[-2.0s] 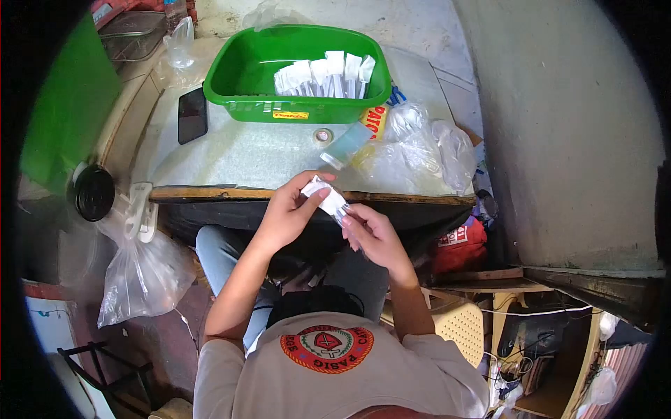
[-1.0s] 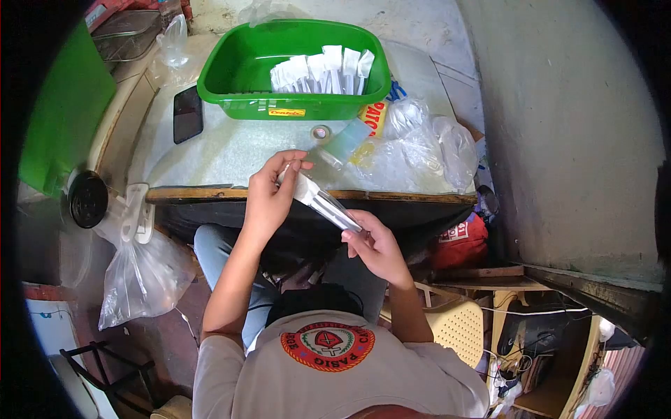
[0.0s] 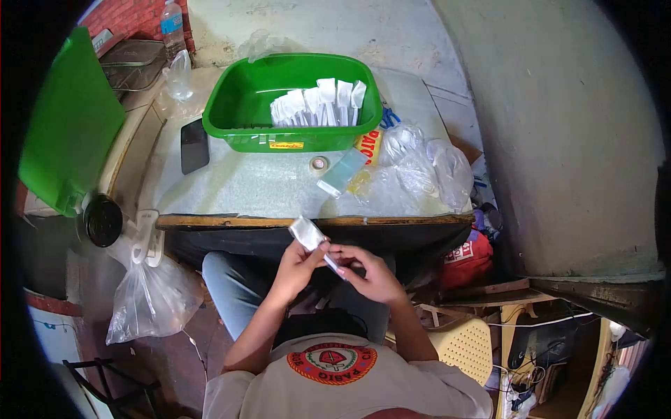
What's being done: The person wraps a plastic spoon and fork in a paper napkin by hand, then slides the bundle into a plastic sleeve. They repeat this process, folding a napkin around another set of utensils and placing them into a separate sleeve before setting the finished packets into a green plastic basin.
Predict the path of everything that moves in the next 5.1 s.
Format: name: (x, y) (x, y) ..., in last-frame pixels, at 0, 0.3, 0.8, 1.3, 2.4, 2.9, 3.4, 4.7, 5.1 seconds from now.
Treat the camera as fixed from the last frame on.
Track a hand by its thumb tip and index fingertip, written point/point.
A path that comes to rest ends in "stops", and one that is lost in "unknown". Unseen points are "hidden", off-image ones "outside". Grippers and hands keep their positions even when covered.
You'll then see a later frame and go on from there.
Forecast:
plastic sleeve packet with napkin-wrapped utensils: (316, 243) (336, 275) (391, 95) (348, 96) (345, 107) (346, 102) stops
left hand: (323, 244)/(328, 238) (342, 287)/(346, 275) (277, 293)/(279, 288) (263, 295)/(263, 292) stops
right hand: (339, 272)/(337, 247) (336, 273)/(330, 253) (406, 86)/(412, 74) (348, 85)/(344, 68) (328, 94)/(337, 73) (391, 77)/(409, 67) (401, 192)/(403, 185) (373, 127)/(379, 124) (370, 126)/(377, 118)

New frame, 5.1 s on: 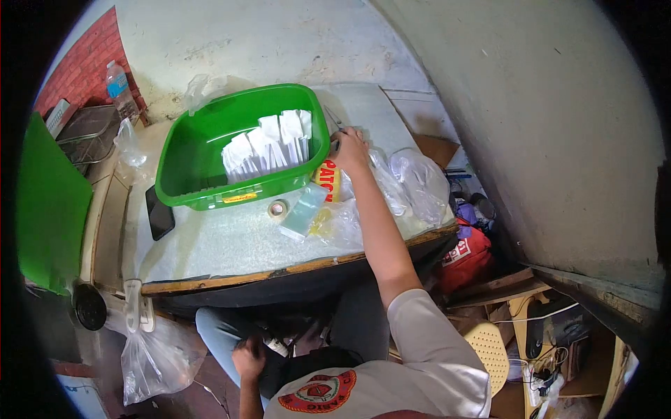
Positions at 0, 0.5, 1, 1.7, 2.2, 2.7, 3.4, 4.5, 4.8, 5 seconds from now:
white paper napkin: hidden hidden hidden (345, 117) (266, 147) (283, 87) (264, 103) (267, 101) (277, 100) (279, 103)
left hand: (259, 344)/(256, 342) (259, 345)/(257, 343) (259, 344)/(256, 343) (260, 343)/(259, 341) (252, 166)/(219, 133) (280, 67)/(258, 43) (251, 72)/(239, 55) (244, 85)/(254, 80) (253, 82)/(259, 76) (258, 84)/(264, 76)
right hand: (326, 153)/(332, 143) (325, 157)/(332, 141) (332, 141)/(335, 135) (361, 113)/(362, 112) (283, 94)/(279, 89) (298, 59)/(307, 44) (291, 68)/(282, 52) (294, 82)/(295, 73) (291, 84)/(293, 71) (292, 78)/(298, 69)

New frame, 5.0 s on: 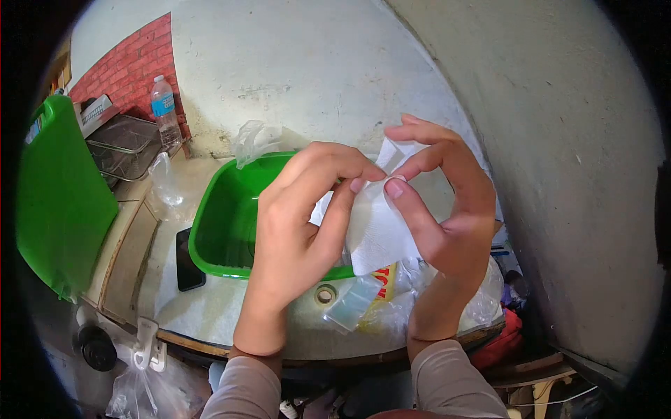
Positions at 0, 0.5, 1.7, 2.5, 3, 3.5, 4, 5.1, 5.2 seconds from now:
white paper napkin: (380, 218) (379, 224) (382, 217) (382, 213) (385, 210) (389, 208) (388, 204) (400, 203) (401, 201)
left hand: (353, 183)/(364, 175) (367, 188)/(374, 179) (372, 186)/(373, 172) (370, 176)/(368, 167) (370, 177)/(366, 163) (370, 177)/(368, 166) (369, 172)/(367, 164) (387, 192)/(375, 157) (390, 195)/(376, 156)
right hand: (396, 182)/(411, 176) (399, 178)/(417, 173) (403, 176)/(421, 172) (398, 170)/(412, 159) (402, 167)/(415, 155) (408, 162)/(425, 155) (406, 161)/(426, 155) (417, 152)/(437, 145) (420, 150)/(442, 143)

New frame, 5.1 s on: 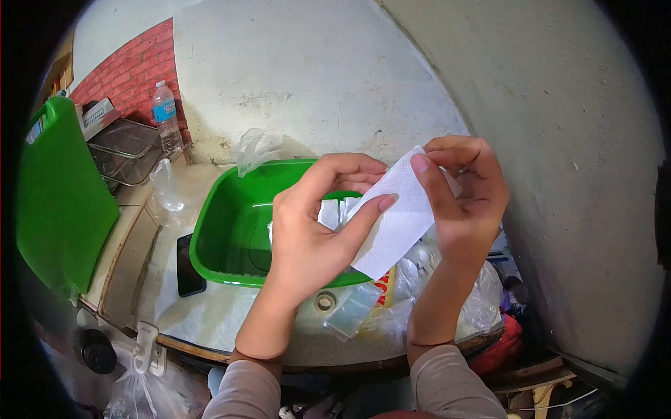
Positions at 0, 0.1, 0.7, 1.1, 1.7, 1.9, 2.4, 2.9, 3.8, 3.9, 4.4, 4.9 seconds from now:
white paper napkin: (398, 214) (400, 211) (400, 211) (402, 203) (406, 197) (406, 197) (409, 203) (414, 228) (395, 170) (389, 167) (395, 167) (395, 168)
left hand: (386, 203)/(374, 169) (389, 205)/(376, 168) (384, 198)/(373, 172) (377, 191)/(370, 172) (382, 199)/(369, 158) (380, 197)/(367, 152) (379, 197)/(373, 167) (385, 236)/(403, 205) (374, 212)/(367, 132) (368, 209)/(360, 130) stops
right hand: (416, 164)/(436, 157) (419, 161)/(440, 155) (419, 160)/(438, 153) (418, 158)/(440, 153) (433, 149)/(452, 150) (431, 150)/(451, 151) (432, 150)/(451, 151) (427, 162)/(447, 156) (410, 181)/(442, 139) (411, 178)/(443, 141) (391, 211)/(382, 188) (405, 195)/(409, 136)

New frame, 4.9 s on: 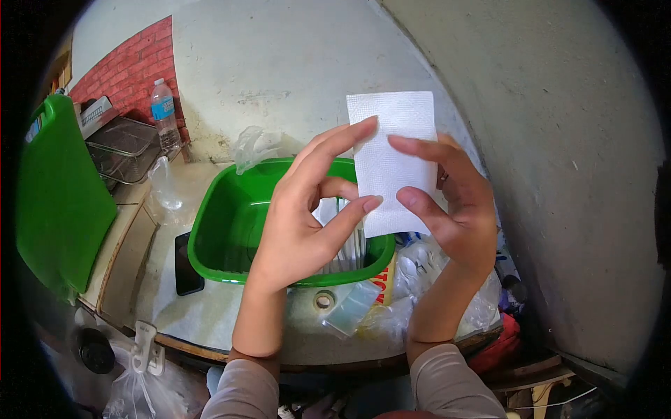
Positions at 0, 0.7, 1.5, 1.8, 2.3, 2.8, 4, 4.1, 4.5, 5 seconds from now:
white paper napkin: (395, 164) (401, 173) (399, 173) (401, 180) (392, 176) (391, 178) (387, 174) (388, 174) (385, 181) (378, 200)
left hand: (371, 204)/(364, 127) (377, 213)/(375, 132) (374, 214)/(368, 126) (374, 214)/(372, 128) (365, 211)/(367, 128) (362, 209)/(367, 131) (359, 207)/(362, 125) (360, 208)/(362, 127) (357, 210)/(378, 167) (383, 212)/(398, 174)
right hand: (406, 192)/(410, 133) (407, 186)/(411, 137) (424, 164)/(457, 104) (425, 176)/(415, 156) (414, 197)/(409, 157) (411, 229)/(396, 183) (410, 219)/(392, 192) (410, 220)/(393, 194) (406, 227)/(389, 180) (405, 241)/(389, 182)

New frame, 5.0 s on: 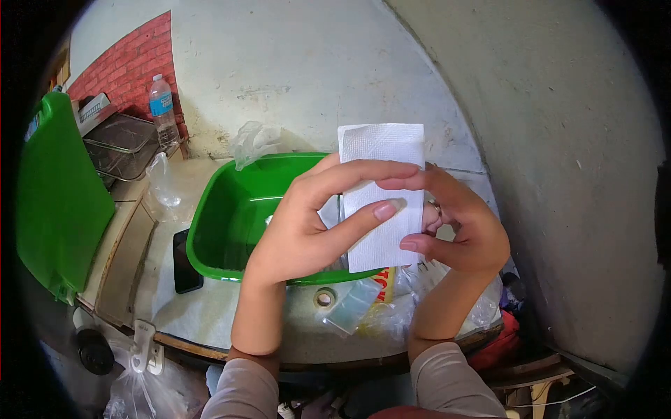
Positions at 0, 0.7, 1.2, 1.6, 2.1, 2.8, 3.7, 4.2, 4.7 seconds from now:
white paper napkin: (383, 197) (373, 216) (366, 249) (363, 250) (358, 248) (348, 232) (351, 230) (345, 224) (358, 211)
left hand: (388, 210)/(404, 170) (382, 203)/(396, 171) (371, 227)/(382, 219) (368, 222)/(376, 209) (361, 207)/(367, 169) (344, 181)/(342, 145) (347, 182)/(349, 162) (337, 167)/(337, 148) (343, 174)/(345, 154)
right hand: (409, 239)/(393, 178) (406, 253)/(384, 202) (403, 277)/(366, 237) (401, 284)/(357, 246) (397, 282)/(352, 245) (403, 290)/(371, 248) (363, 194)/(371, 186) (370, 203)/(378, 193) (380, 189)/(385, 181)

